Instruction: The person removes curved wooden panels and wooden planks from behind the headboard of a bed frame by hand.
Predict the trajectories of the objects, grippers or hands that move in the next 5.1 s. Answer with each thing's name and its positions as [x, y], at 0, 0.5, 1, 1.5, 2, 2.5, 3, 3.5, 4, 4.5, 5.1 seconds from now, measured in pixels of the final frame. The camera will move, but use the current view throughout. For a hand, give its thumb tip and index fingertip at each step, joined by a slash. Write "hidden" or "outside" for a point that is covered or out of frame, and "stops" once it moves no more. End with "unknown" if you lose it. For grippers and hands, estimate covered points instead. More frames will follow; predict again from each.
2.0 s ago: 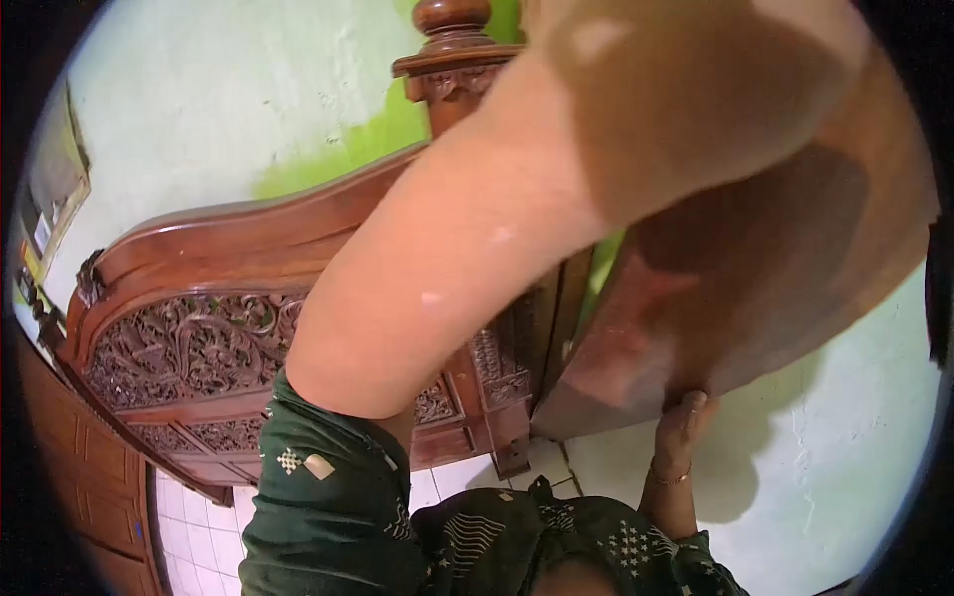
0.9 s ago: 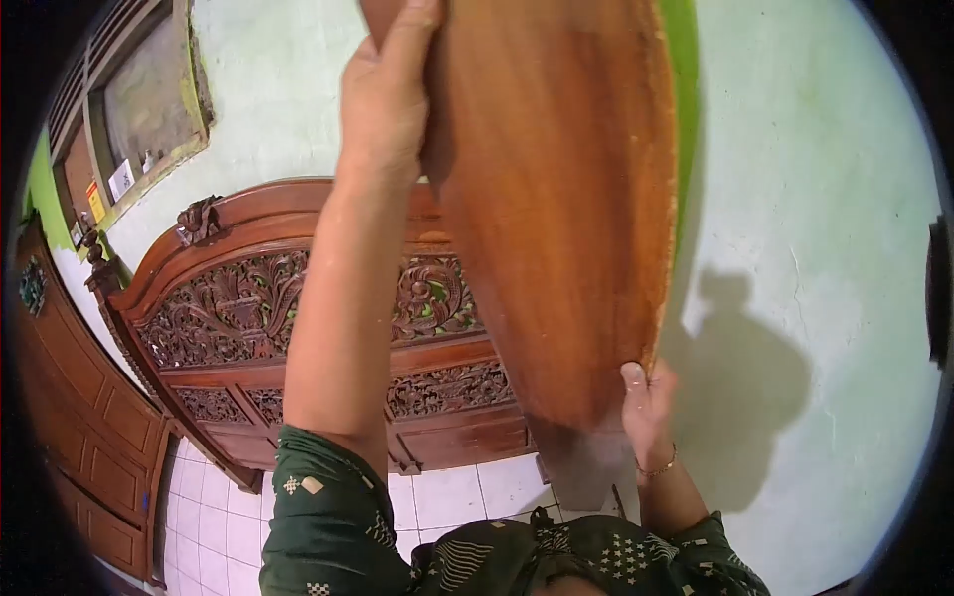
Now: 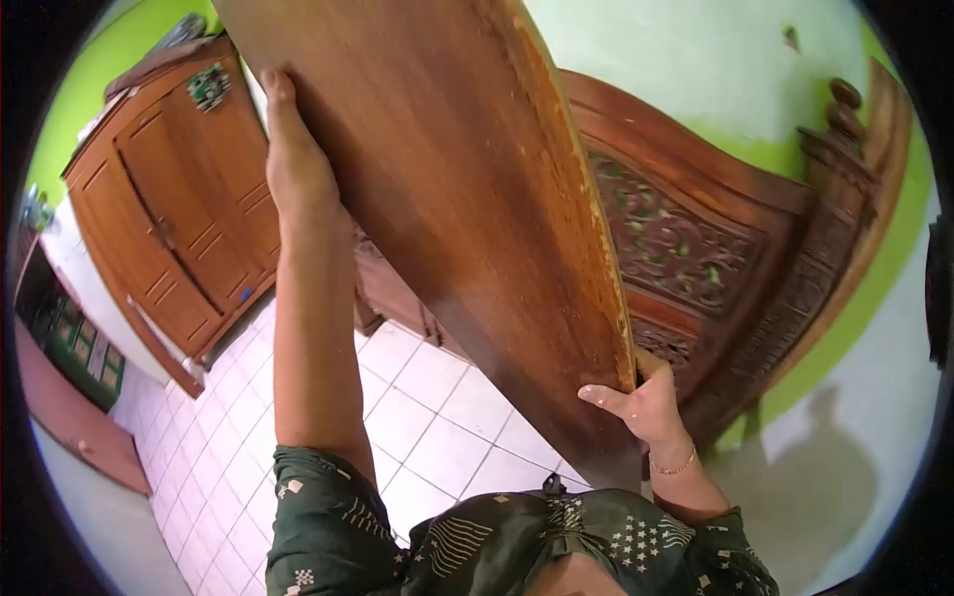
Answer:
wide polished brown wooden panel: [447, 201] [240, 251] [250, 261] [228, 257] [203, 237] [197, 220] [164, 235] [136, 247] [110, 270] [95, 289] [90, 289]
left hand: [277, 70]/[309, 70] [199, 272]/[222, 256] [229, 286]/[246, 280] [210, 273]/[226, 272] [175, 249]/[188, 248] [169, 227]/[179, 231] [134, 236]/[143, 235] [108, 237]/[116, 243] [81, 261]/[88, 257] [68, 273]/[71, 267] [69, 274]/[71, 270]
right hand: [585, 394]/[597, 355] [369, 345]/[382, 322] [430, 375]/[448, 375] [366, 347]/[395, 359] [290, 312]/[315, 326] [273, 280]/[291, 290] [218, 274]/[235, 284] [175, 268]/[190, 276] [141, 276]/[154, 282] [119, 291]/[128, 295] [112, 294]/[120, 300]

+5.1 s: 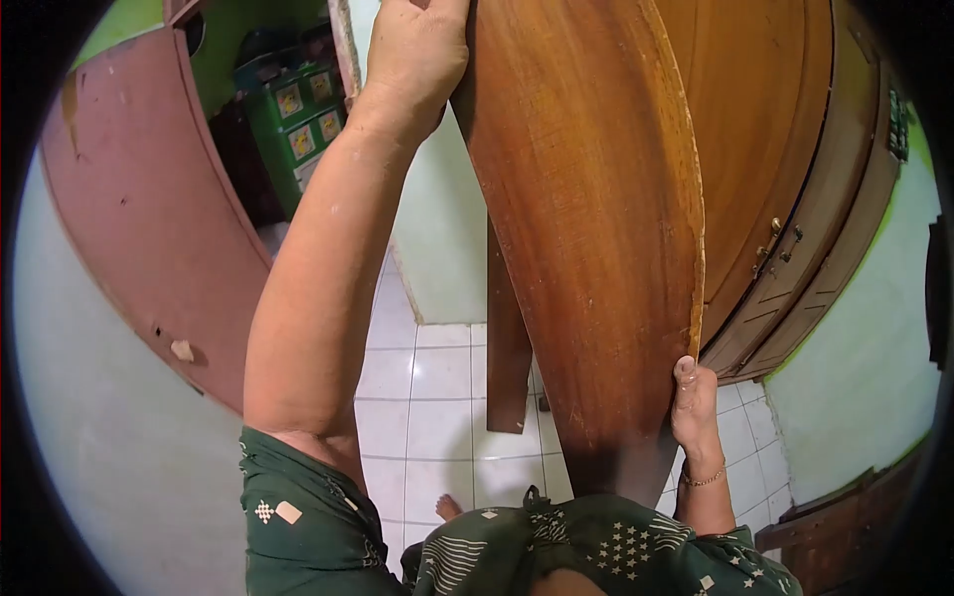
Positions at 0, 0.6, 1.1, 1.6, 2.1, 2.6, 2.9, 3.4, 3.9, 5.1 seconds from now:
wide polished brown wooden panel: [589, 201] [525, 128] [538, 107] [508, 108] [502, 107] [505, 113] [527, 113] [538, 104] [527, 108] [545, 138]
left hand: outside outside/[448, 16] [491, 9]/[474, 18] [484, 7]/[481, 18] [475, 3]/[470, 10] [475, 10]/[473, 17] [503, 24]/[494, 32] [517, 32]/[502, 47] [494, 42]/[473, 31] [512, 118]/[505, 113]
right hand: [687, 357]/[687, 394] [604, 298]/[607, 340] [592, 251]/[589, 280] [553, 209]/[555, 241] [548, 197]/[542, 230] [549, 205]/[548, 236] [559, 204]/[559, 235] [566, 204]/[563, 234] [567, 202]/[560, 231] [573, 229]/[562, 252]

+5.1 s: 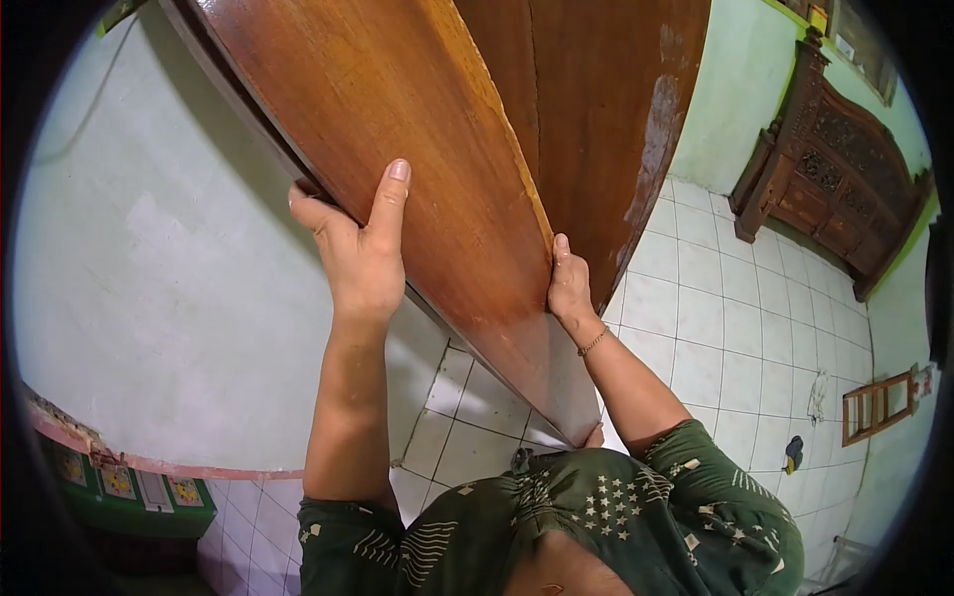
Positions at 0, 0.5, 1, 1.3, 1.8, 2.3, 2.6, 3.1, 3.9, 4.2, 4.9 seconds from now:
wide polished brown wooden panel: [417, 156] [407, 139] [406, 135] [405, 151] [414, 151] [399, 113] [390, 118] [425, 182] [413, 220] [416, 222] [397, 242]
left hand: [395, 164]/[313, 180] [401, 169]/[316, 178] [431, 198]/[316, 212] [445, 216]/[335, 226] [456, 237]/[346, 246] [464, 242]/[354, 250] [471, 261]/[357, 262] [483, 272]/[398, 263] [487, 294]/[401, 279] [492, 289]/[396, 279] [472, 302]/[415, 275]
right hand: [561, 236]/[547, 269] [557, 219]/[544, 255] [551, 246]/[546, 251] [558, 281]/[566, 270] [565, 334]/[587, 306] [568, 350]/[590, 324] [583, 365]/[606, 341] [606, 390]/[632, 370] [567, 381]/[584, 347] [574, 380]/[581, 358] [567, 383]/[572, 355]

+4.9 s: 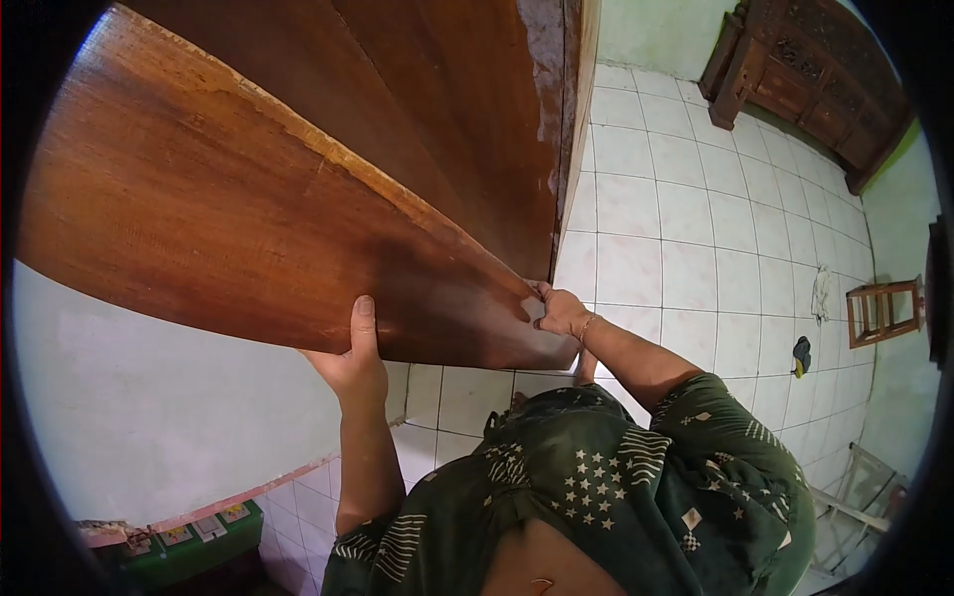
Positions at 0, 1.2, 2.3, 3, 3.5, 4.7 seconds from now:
wide polished brown wooden panel: [283, 238] [300, 234] [390, 280] [319, 284] hidden hidden
left hand: [361, 298]/[298, 280] [414, 331]/[317, 335] [516, 320]/[458, 363] [612, 289]/[589, 282] [711, 261]/[690, 245] [760, 148]/[749, 139]
right hand: [538, 323]/[540, 289] [656, 401]/[662, 405] [752, 457]/[749, 462] [764, 380]/[760, 384] [755, 431]/[756, 427] [823, 308]/[822, 315]

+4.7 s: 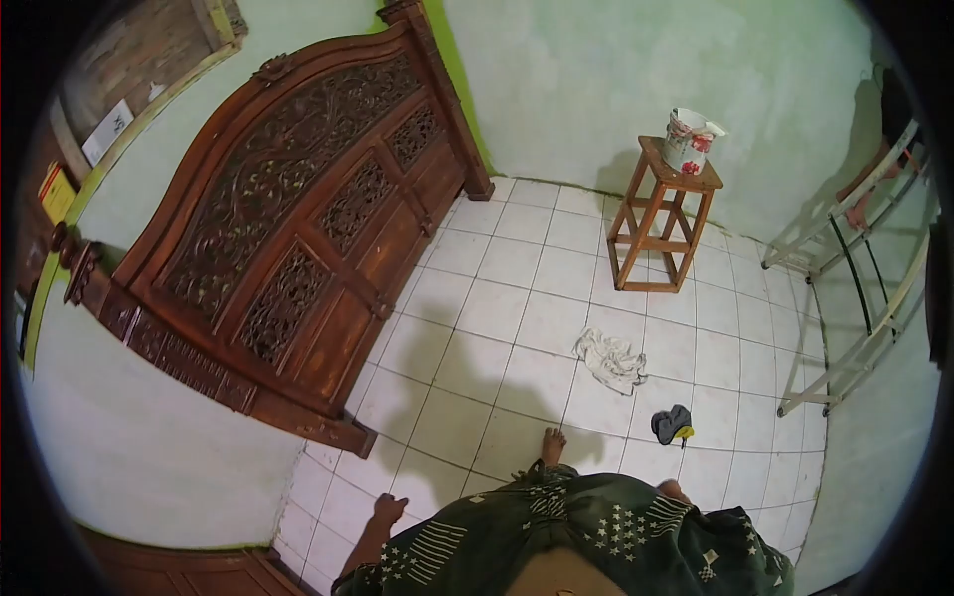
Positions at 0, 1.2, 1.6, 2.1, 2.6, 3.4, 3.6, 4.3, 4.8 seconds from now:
bundle of rough wooden planks: hidden [430, 20] [430, 20] [430, 20] [430, 20] [416, 30] [412, 33] [405, 39] [404, 41]
left hand: [410, 506]/[395, 504] [406, 291]/[393, 299] [474, 218]/[461, 227] [457, 177]/[443, 184] [445, 40]/[440, 35] outside outside outside outside
right hand: [648, 490]/[655, 492] [610, 317]/[613, 324] [610, 264]/[616, 268] [553, 190]/[553, 193] [549, 190]/[548, 193] [524, 140]/[524, 145] [535, 163]/[535, 164] [519, 129]/[520, 134] [511, 126]/[512, 130]

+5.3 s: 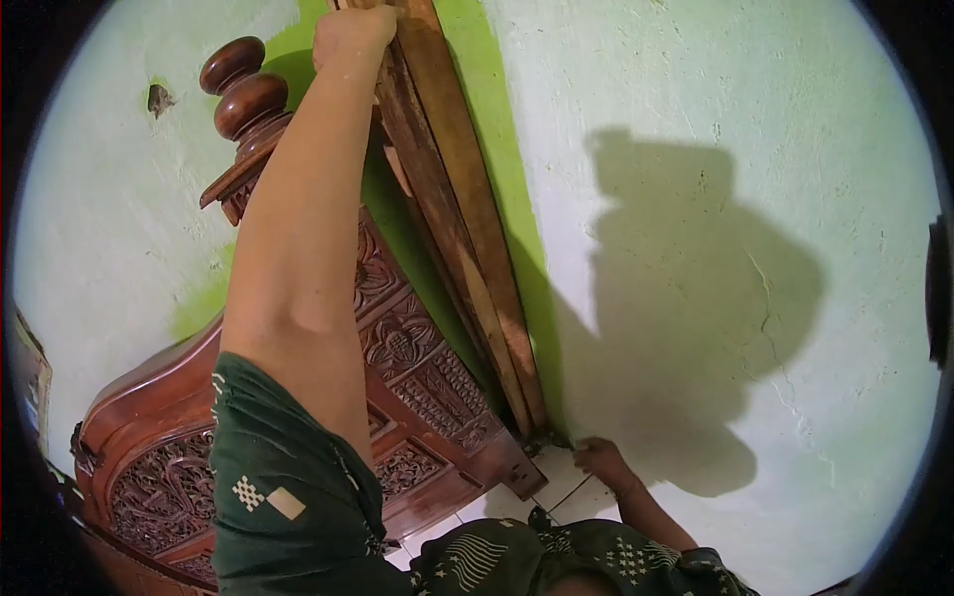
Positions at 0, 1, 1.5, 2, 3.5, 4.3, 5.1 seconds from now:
bundle of rough wooden planks: [444, 179] [460, 163] [473, 162] [510, 171] [834, 470] [875, 492] [813, 501]
left hand: [396, 10]/[356, 29] outside/[423, 5] outside [397, 7]/[466, 10] unknown
right hand: [576, 453]/[576, 446] [461, 196]/[495, 188] [453, 233]/[514, 203] [478, 312]/[571, 233] outside/[730, 586] unknown

